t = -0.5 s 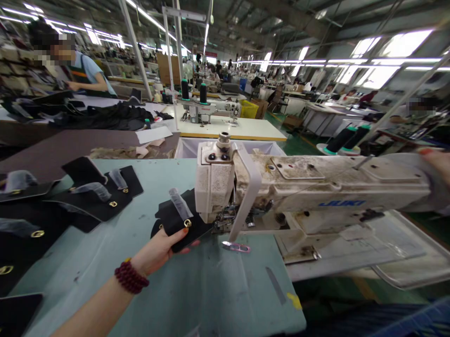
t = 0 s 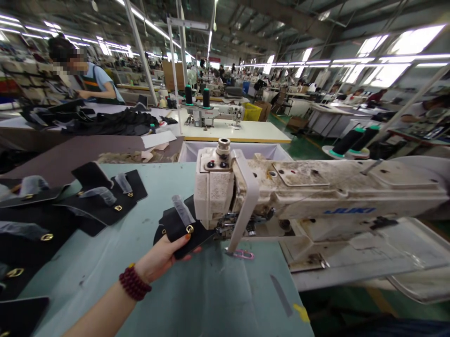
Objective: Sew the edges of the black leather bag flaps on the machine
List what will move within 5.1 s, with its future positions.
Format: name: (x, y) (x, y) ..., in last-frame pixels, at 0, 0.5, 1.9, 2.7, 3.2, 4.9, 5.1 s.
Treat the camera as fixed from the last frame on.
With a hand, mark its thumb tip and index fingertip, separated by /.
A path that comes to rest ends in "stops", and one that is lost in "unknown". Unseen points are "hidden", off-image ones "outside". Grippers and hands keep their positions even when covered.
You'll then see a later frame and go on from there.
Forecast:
black leather bag flap with wrapped handle: (185, 224) (185, 225) (185, 230) (186, 230) (179, 242) (181, 245) (180, 246)
pink thread snips: (241, 254) (241, 254) (222, 262) (240, 268) stops
sewing machine handwheel: (436, 185) (436, 185) (436, 185) (436, 185) (436, 185) outside outside
left hand: (192, 235)/(194, 229) (187, 237)/(191, 231) (171, 239)/(173, 236) (187, 242)/(205, 217) (187, 248)/(204, 226) stops

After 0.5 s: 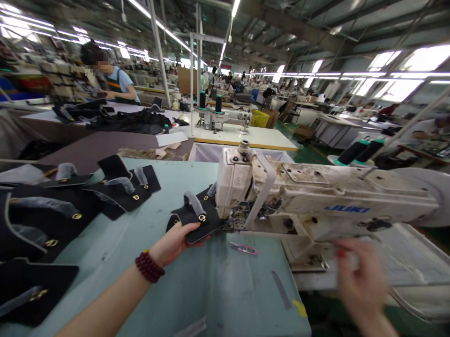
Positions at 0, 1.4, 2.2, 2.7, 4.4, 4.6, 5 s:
black leather bag flap with wrapped handle: (198, 214) (199, 219) (198, 221) (192, 229) (195, 231) (194, 232) (190, 240)
pink thread snips: (244, 248) (235, 243) (252, 264) stops
sewing machine handwheel: (432, 197) (432, 197) (432, 197) (432, 197) (440, 189) outside (449, 196)
left hand: (200, 225)/(203, 221) (187, 225)/(188, 224) (200, 230)/(216, 211) (200, 234)/(215, 217) (201, 235)/(213, 216) (201, 234)/(214, 216) (205, 242)/(214, 223)
right hand: (335, 250)/(326, 234) (234, 247)/(234, 247) (194, 239)/(192, 232) (209, 229)/(206, 232) (421, 157)/(424, 180) outside/(447, 222) (363, 233)/(360, 227)

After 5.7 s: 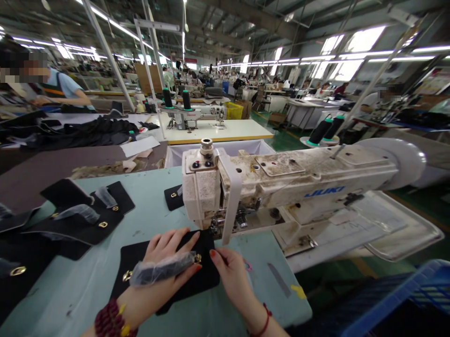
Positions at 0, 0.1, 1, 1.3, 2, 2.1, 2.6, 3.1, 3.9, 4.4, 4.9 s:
black leather bag flap with wrapped handle: (167, 271) (167, 271) (168, 263) (168, 256) (169, 251) (169, 250) (170, 248) (170, 248) (167, 249) (169, 244) (173, 243)
left hand: (195, 262)/(200, 236) (195, 262)/(200, 236) (195, 256)/(200, 232) (195, 247)/(198, 229) (194, 247)/(197, 232) (195, 245)/(197, 231) (195, 243)/(195, 232) (195, 242)/(195, 234) (196, 242)/(195, 236) (195, 235)/(199, 227) (193, 227)/(193, 235)
right hand: (212, 251)/(212, 266) (213, 250)/(214, 267) (212, 246)/(209, 261) (213, 238)/(209, 253) (211, 236)/(212, 253) (211, 241)/(211, 257) (212, 249)/(210, 265) (212, 249)/(212, 268) (212, 250)/(215, 272) (212, 242)/(216, 263) (210, 237)/(215, 255)

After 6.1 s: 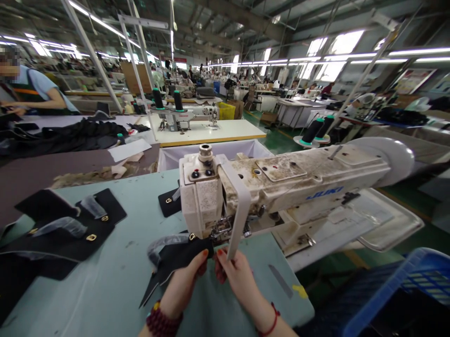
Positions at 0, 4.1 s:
black leather bag flap with wrapped handle: (175, 262) (176, 276)
left hand: (207, 253)/(206, 265) (208, 242)/(207, 252)

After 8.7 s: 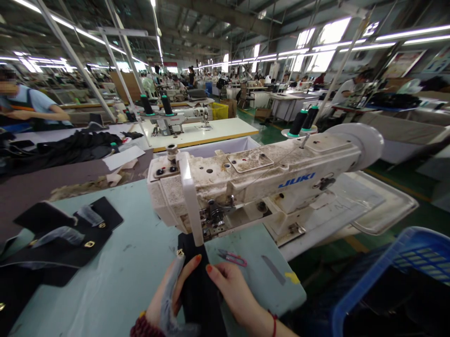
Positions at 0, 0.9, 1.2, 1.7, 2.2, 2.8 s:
black leather bag flap with wrapped handle: (195, 288) (193, 287) (191, 288) (193, 285) (192, 280) (192, 278)
left hand: (192, 273)/(199, 257) (190, 255)/(198, 254) (193, 263)/(203, 258) unknown

